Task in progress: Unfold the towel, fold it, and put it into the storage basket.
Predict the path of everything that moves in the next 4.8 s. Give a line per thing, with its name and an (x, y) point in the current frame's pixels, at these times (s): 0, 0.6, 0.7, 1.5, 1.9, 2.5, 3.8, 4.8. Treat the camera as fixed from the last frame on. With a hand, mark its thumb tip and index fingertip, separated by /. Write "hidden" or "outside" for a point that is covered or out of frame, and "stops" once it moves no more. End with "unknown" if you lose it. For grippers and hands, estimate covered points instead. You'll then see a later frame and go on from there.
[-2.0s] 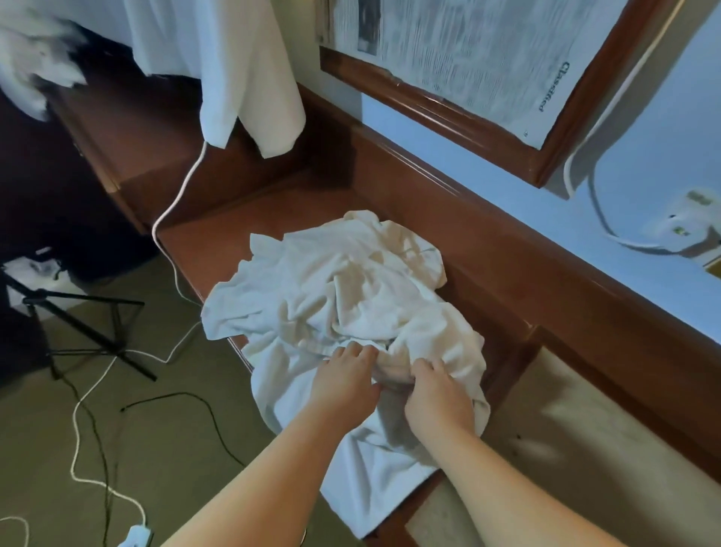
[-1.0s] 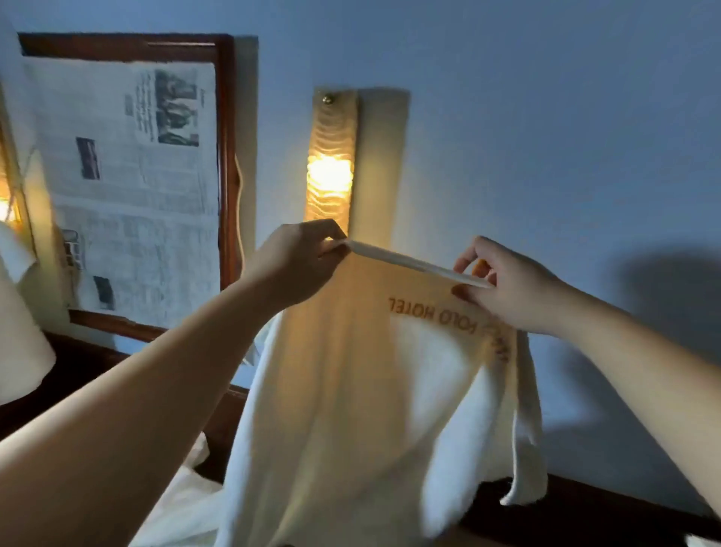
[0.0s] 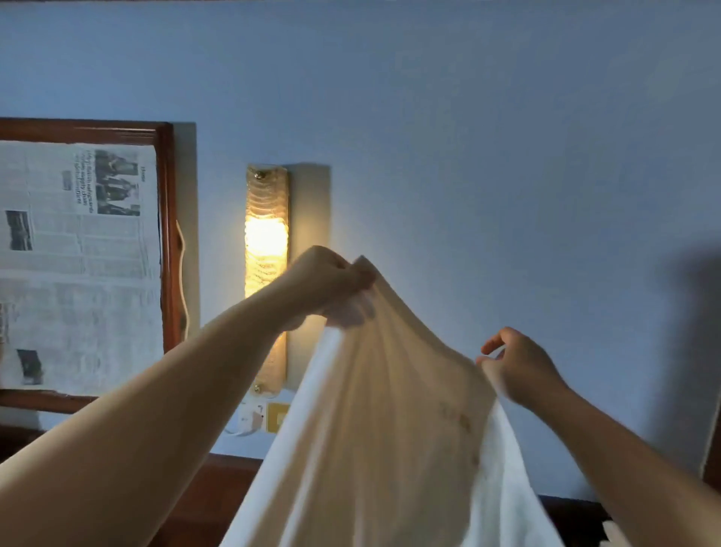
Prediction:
white hotel towel: (394, 440) outside outside (435, 512) (453, 487) (426, 477) (449, 496) (347, 505)
left hand: (369, 274)/(359, 295) (436, 356)/(435, 367) (440, 357)/(441, 363) (480, 328)/(467, 324) (433, 292)/(417, 311) (297, 282)/(291, 304) (440, 350)/(426, 348) (377, 341)/(376, 333)
right hand: (479, 360)/(487, 358) (395, 410)/(436, 403) (403, 412)/(439, 409) (498, 377)/(510, 368) (544, 370)/(550, 373) (592, 401)/(588, 409) (489, 377)/(493, 379) (395, 404)/(404, 405)

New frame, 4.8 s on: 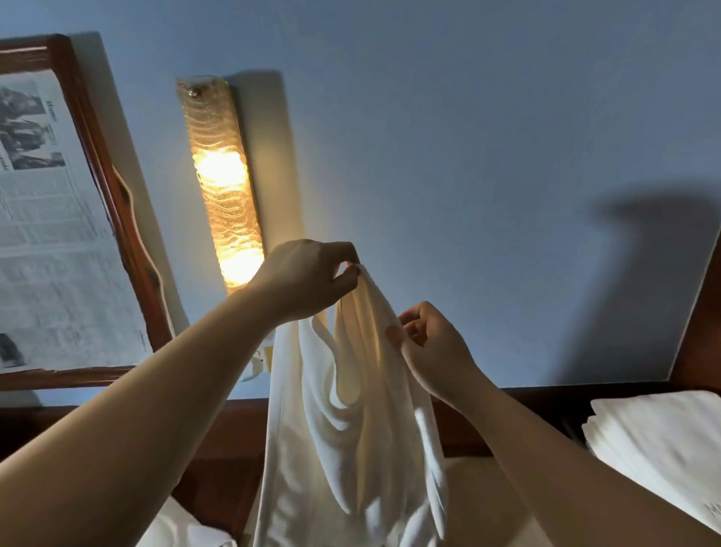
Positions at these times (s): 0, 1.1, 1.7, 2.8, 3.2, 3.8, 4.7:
white hotel towel: (351, 429) (373, 438) (456, 413) (425, 442) (465, 486) (536, 491) (484, 538)
left hand: (361, 265)/(359, 257) (346, 319)/(346, 300) (433, 277)/(429, 294) (378, 326)/(373, 307) (474, 366)/(467, 359) (519, 370)/(509, 372) (435, 440)/(434, 422)
right hand: (389, 327)/(398, 327) (448, 307)/(457, 331) (462, 263)/(473, 274) (495, 334)/(514, 354) (490, 341)/(516, 358) (554, 369)/(566, 382) (537, 462)/(534, 448)

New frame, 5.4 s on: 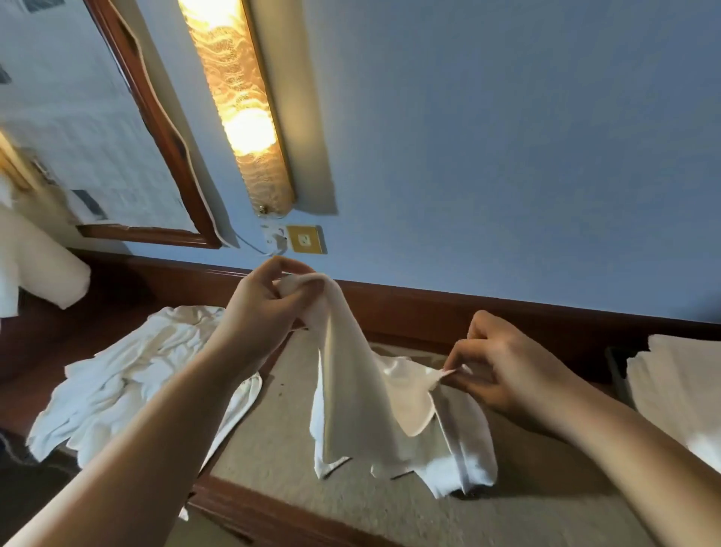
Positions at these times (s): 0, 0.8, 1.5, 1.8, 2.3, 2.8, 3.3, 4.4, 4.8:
white hotel towel: (389, 412) (369, 316) (356, 290) (348, 305) (332, 341) (338, 365) (344, 373) (462, 259) (522, 161)
left hand: (320, 281)/(314, 271) (381, 102)/(384, 118) (344, 183)/(351, 194) (336, 210)/(350, 218) (339, 256)/(352, 261) (343, 298)/(361, 274) (360, 285)/(336, 275) (490, 192)/(459, 213) (473, 33)/(446, 97)
right hand: (441, 381)/(446, 377) (365, 224)/(398, 185) (370, 152)/(388, 207) (372, 214)/(380, 217) (336, 256)/(352, 265) (353, 265)/(370, 261) (361, 273)/(377, 283) outside outside

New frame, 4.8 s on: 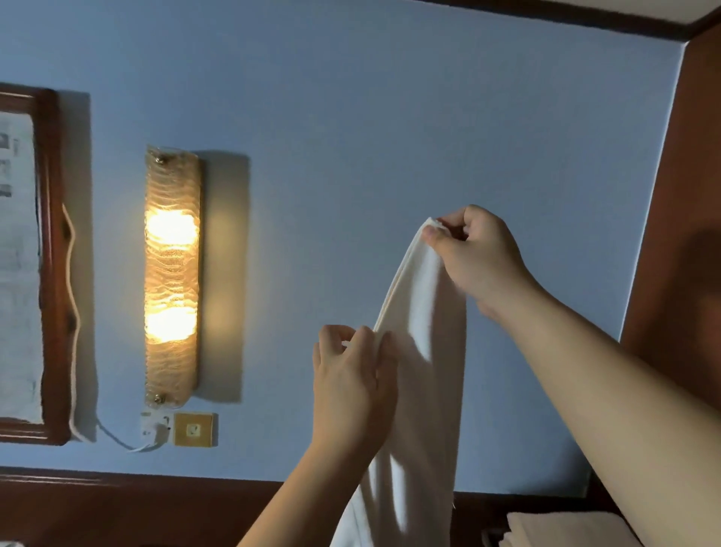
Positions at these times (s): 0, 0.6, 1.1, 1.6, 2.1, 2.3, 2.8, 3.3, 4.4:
white hotel towel: (417, 412) (459, 457) outside outside outside outside outside outside outside
left hand: (386, 339)/(374, 370) (415, 441)/(396, 482) (337, 542)/outside outside outside outside outside outside outside
right hand: (428, 224)/(434, 226) (466, 252)/(470, 252) (518, 361)/(523, 363) (529, 392)/(527, 387) outside outside outside outside outside

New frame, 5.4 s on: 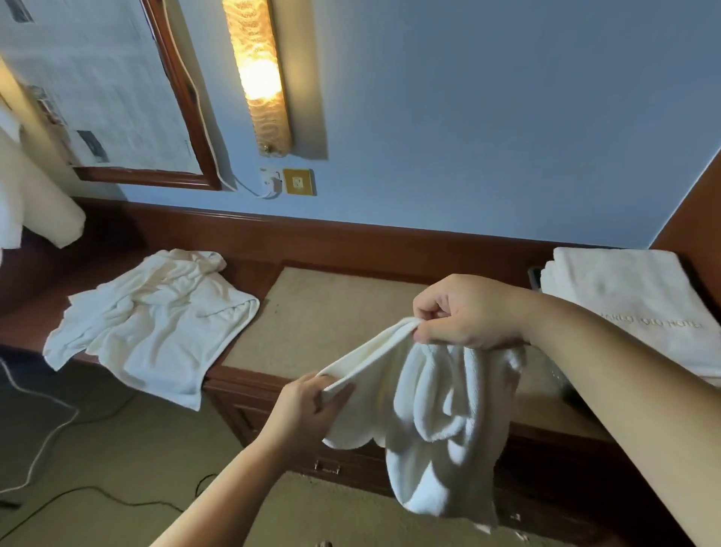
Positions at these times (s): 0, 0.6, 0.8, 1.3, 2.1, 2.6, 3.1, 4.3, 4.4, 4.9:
white hotel towel: (434, 412) (395, 457) (407, 480) (419, 485) (418, 446) (386, 390) (384, 340) (375, 326) (376, 322) (368, 322)
left hand: (352, 387)/(333, 405) (270, 401)/(247, 427) (286, 410)/(265, 424) (401, 439)/(388, 423) (378, 404)/(375, 398) (310, 317)/(303, 316) (293, 291)/(304, 285) (320, 263)/(318, 260) (324, 257)/(322, 256) (300, 264)/(297, 262)
right hand: (413, 334)/(443, 335) (409, 396)/(434, 397) (402, 410)/(429, 409) (415, 418)/(421, 415) (430, 397)/(438, 394) (481, 356)/(517, 356) (472, 298)/(486, 302) (460, 279)/(472, 283) (462, 274)/(477, 279) (406, 294)/(426, 288)

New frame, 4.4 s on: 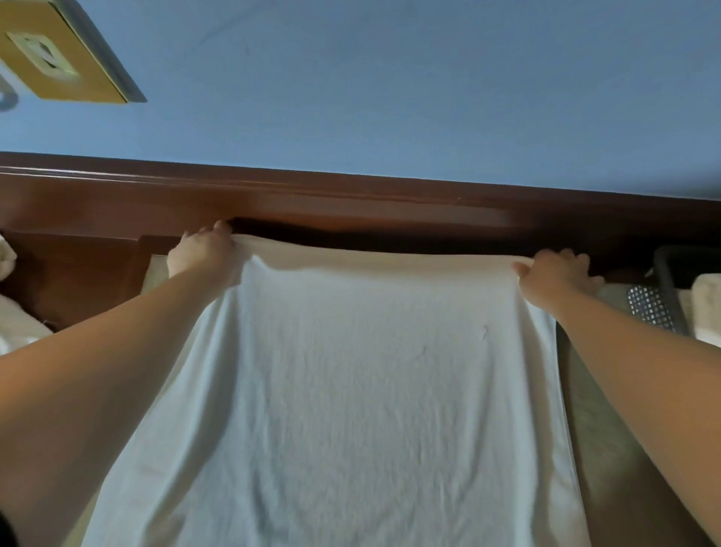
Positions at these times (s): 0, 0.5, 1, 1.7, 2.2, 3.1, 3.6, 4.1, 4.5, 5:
white hotel towel: (366, 412) (350, 409) (347, 402) (329, 420) (315, 439) (325, 444) (357, 423) (356, 427) (332, 440) (338, 452)
left hand: (229, 245)/(225, 236) (177, 268)/(169, 257) (184, 279)/(168, 285) (115, 479)/(102, 500) outside (315, 476)/(286, 426) (400, 446)/(355, 380) (403, 449)/(358, 381) (404, 454)/(360, 384) (398, 463)/(364, 389)
right hand: (520, 263)/(543, 268) (411, 309)/(444, 285) (405, 311)/(440, 286) (420, 306)/(457, 281) (347, 407)/(356, 358) (452, 378)/(461, 352) (522, 297)/(538, 300) (556, 368)/(559, 376) (548, 432)/(559, 436) outside

